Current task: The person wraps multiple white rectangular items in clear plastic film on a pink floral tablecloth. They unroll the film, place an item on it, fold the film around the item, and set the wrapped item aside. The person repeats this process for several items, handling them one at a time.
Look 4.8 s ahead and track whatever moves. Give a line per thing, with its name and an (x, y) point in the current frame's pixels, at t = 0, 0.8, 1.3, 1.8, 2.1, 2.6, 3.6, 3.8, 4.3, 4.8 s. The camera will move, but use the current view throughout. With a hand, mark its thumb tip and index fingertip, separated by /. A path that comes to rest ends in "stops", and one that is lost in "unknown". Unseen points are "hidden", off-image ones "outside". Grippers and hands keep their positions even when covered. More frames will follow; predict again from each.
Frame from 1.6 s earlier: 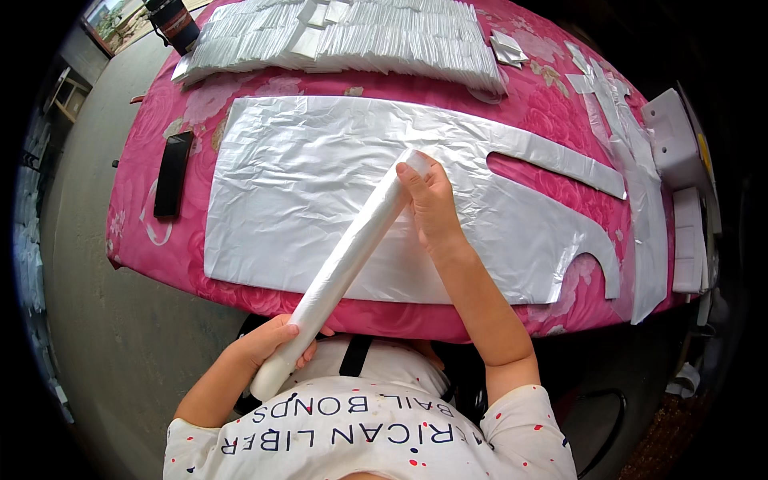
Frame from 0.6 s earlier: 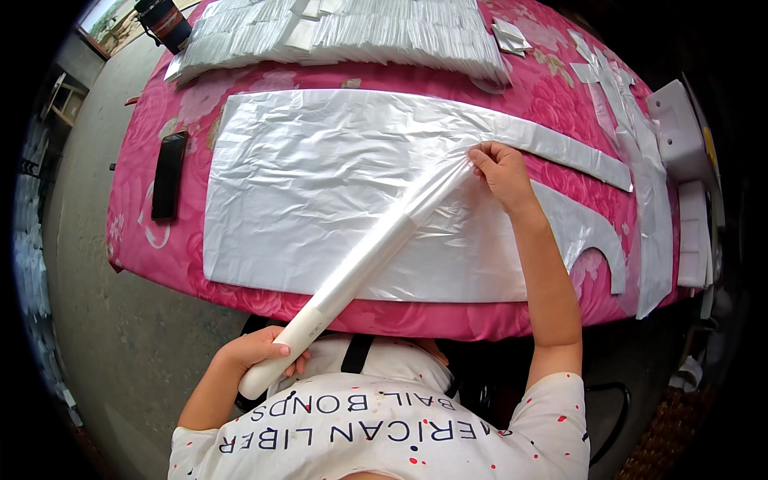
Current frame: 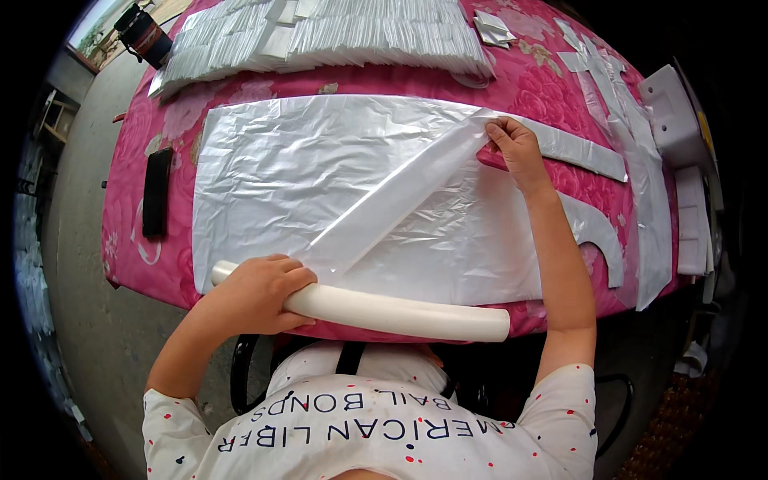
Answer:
white plastic pipe: (360, 311) (386, 225) (495, 174) (381, 263) (373, 152) (376, 142) stops
thin translucent plastic sheet: (394, 198) (388, 188) (384, 198) (375, 212) (374, 235) (372, 237) (377, 201) (381, 201) (383, 205) (381, 244)
left hand: (308, 324)/(310, 287) (357, 331)/(359, 264) (390, 345)/(388, 286) (382, 331)/(402, 305) (383, 331)/(405, 304) (349, 340)/(369, 323) (367, 271)/(364, 220) (381, 278)/(374, 224) (357, 244)/(374, 213) (362, 275)/(372, 239)
right hand: (488, 125)/(483, 127) (448, 133)/(448, 121) (510, 218)/(519, 180) (418, 268)/(395, 245) (408, 160)/(386, 130) (394, 292)/(363, 277) (394, 228)/(396, 238) (393, 240)/(399, 223) (408, 224)/(387, 207) (401, 253)/(397, 247)

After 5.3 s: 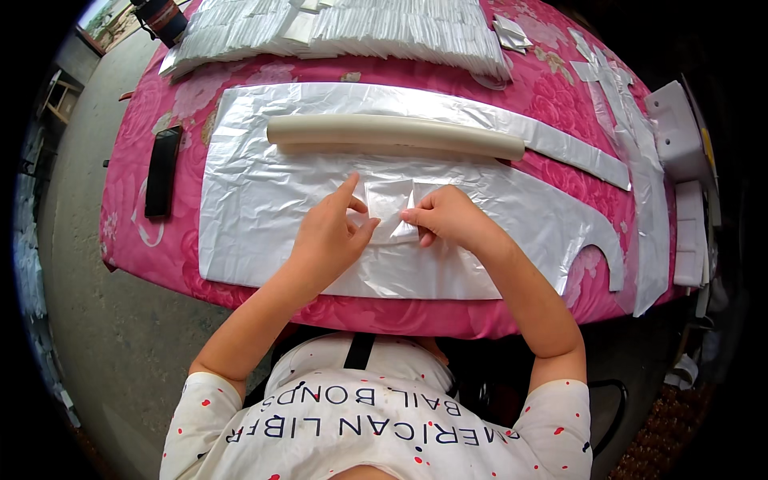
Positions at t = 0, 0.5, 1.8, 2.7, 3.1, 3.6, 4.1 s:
white plastic pipe: (397, 133) (397, 133) (397, 133) (391, 137) (415, 210) (471, 235) (478, 235)
thin translucent plastic sheet: (390, 210) (405, 208) (310, 336) (537, 90) stops
thin translucent plastic sheet: hidden hidden hidden hidden hidden (407, 190) (519, 233)
left hand: (370, 227)/(352, 174) (417, 251)/(395, 182) (317, 345)/(318, 325) (353, 302)/(363, 269) (424, 266)/(427, 201) (474, 298)/(493, 248) (494, 272)/(492, 249)
right hand: (403, 216)/(419, 234) (403, 223)/(413, 233) (326, 321)/(320, 314) (470, 165)/(472, 132) (455, 286)/(456, 246) (600, 243)/(603, 233) (471, 300)/(482, 276)

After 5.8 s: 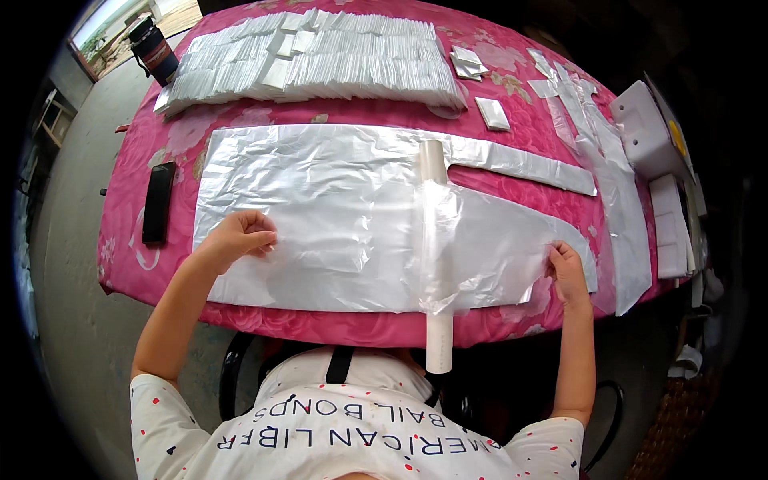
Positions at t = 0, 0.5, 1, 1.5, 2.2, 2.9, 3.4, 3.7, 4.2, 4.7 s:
white plastic pipe: (437, 254) (437, 253) (435, 263) (437, 261) (437, 261) (441, 256) (361, 246) (270, 247) (222, 237) (273, 217)
thin translucent plastic sheet: (360, 228) (361, 216) (350, 217) (349, 214) (359, 176) (334, 213) (297, 214) (260, 224) (218, 214) (272, 183)
left hand: (276, 235)/(272, 233) (350, 247)/(362, 214) (416, 270)/(417, 231) unknown
right hand: (546, 248)/(542, 249) (444, 350)/(463, 340) (426, 344)/(445, 340) (464, 149)/(454, 152) (342, 168)/(337, 147) (440, 262)/(439, 227) (311, 319)/(291, 270) (272, 268)/(258, 235) (205, 228)/(197, 185) (247, 186)/(260, 172)

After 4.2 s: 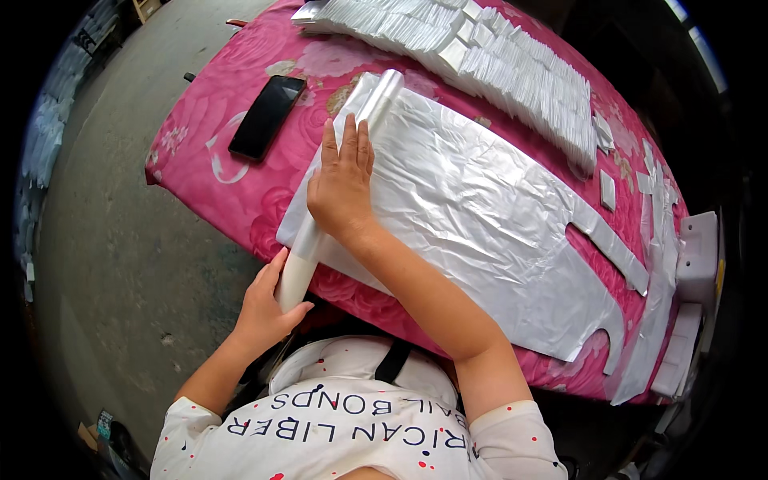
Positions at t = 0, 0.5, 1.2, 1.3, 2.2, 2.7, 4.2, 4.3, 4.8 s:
white plastic pipe: (330, 186) (420, 199) (424, 280) (408, 289) (377, 316) (457, 281) (541, 282) (501, 301) (520, 213)
thin translucent plastic sheet: (342, 162) (442, 166) (460, 257) (462, 268) (514, 259) (491, 257) (489, 264) (484, 264) (477, 277)
left hand: (309, 305)/(290, 251) (374, 340)/(385, 292) (377, 325)/(378, 329) (369, 335)/(372, 340) (328, 355)/(338, 347) (430, 287)/(456, 263) (425, 352)/(472, 325) (426, 350)/(469, 331) (432, 354)/(464, 347)
right hand: (317, 169)/(332, 120) (430, 161)/(423, 146) (495, 217)/(497, 204) (538, 208)/(538, 197) (586, 236)/(582, 236) (562, 220)/(557, 220) (544, 315)/(560, 287) (515, 324)/(525, 296) (530, 232)/(534, 204)

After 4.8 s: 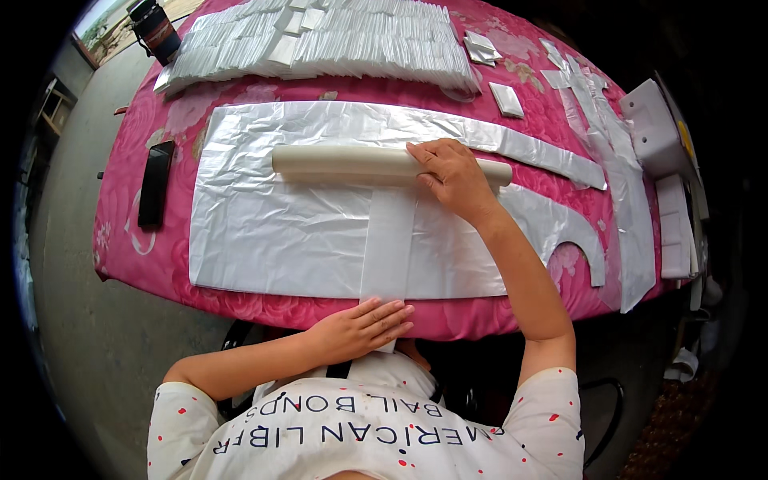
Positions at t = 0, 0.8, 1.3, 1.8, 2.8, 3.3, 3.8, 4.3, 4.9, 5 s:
thin translucent plastic sheet: (388, 246) (388, 270) (395, 218) (393, 219) (387, 253) (384, 243) (398, 244) (382, 319) (490, 119) (499, 102)
left hand: (377, 339)/(406, 321) (366, 320)/(383, 268) (394, 296)/(388, 240) (385, 278)/(389, 234) (362, 291)/(366, 239) (362, 252)/(350, 198) unknown
right hand: (423, 178)/(410, 149) (407, 290)/(392, 272) (402, 245)/(408, 255) (406, 262)/(397, 227) (403, 273)/(404, 265) (401, 253)/(408, 261) (398, 263)/(408, 265) (411, 318)/(414, 296) (497, 139)/(501, 129) (509, 123)/(513, 112)

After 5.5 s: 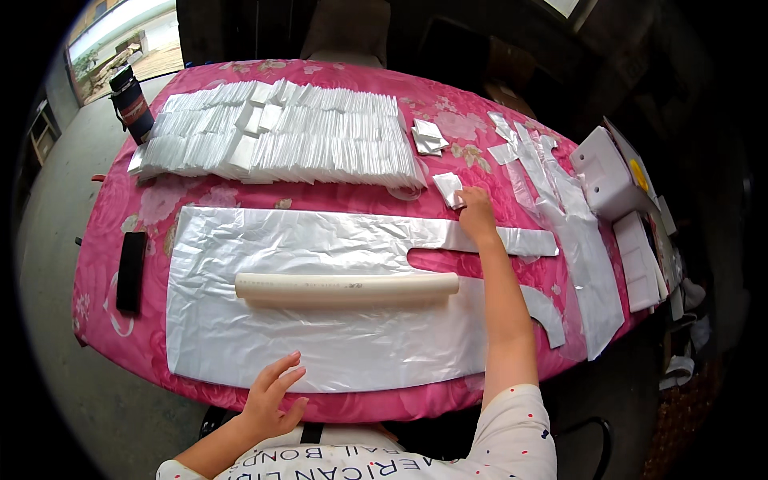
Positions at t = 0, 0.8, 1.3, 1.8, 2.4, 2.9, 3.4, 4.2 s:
white plastic pipe: (348, 287) (393, 332) (409, 337) (413, 341) (403, 340) stops
thin translucent plastic sheet: hidden (346, 311) (358, 307) (337, 319) (314, 309) (306, 300) (313, 296) (301, 291)
left hand: (304, 400)/(305, 371) (400, 371)/(399, 321) (416, 371)/(421, 333) (285, 324)/(288, 327) (257, 301)/(265, 276) (378, 342)/(378, 304) stops
right hand: (462, 205)/(456, 192) (481, 316)/(483, 293) (526, 310)/(532, 310) (405, 408)/(417, 393) (398, 425)/(411, 416) (401, 361)/(408, 372) (468, 215)/(460, 207) (229, 329)/(227, 297)

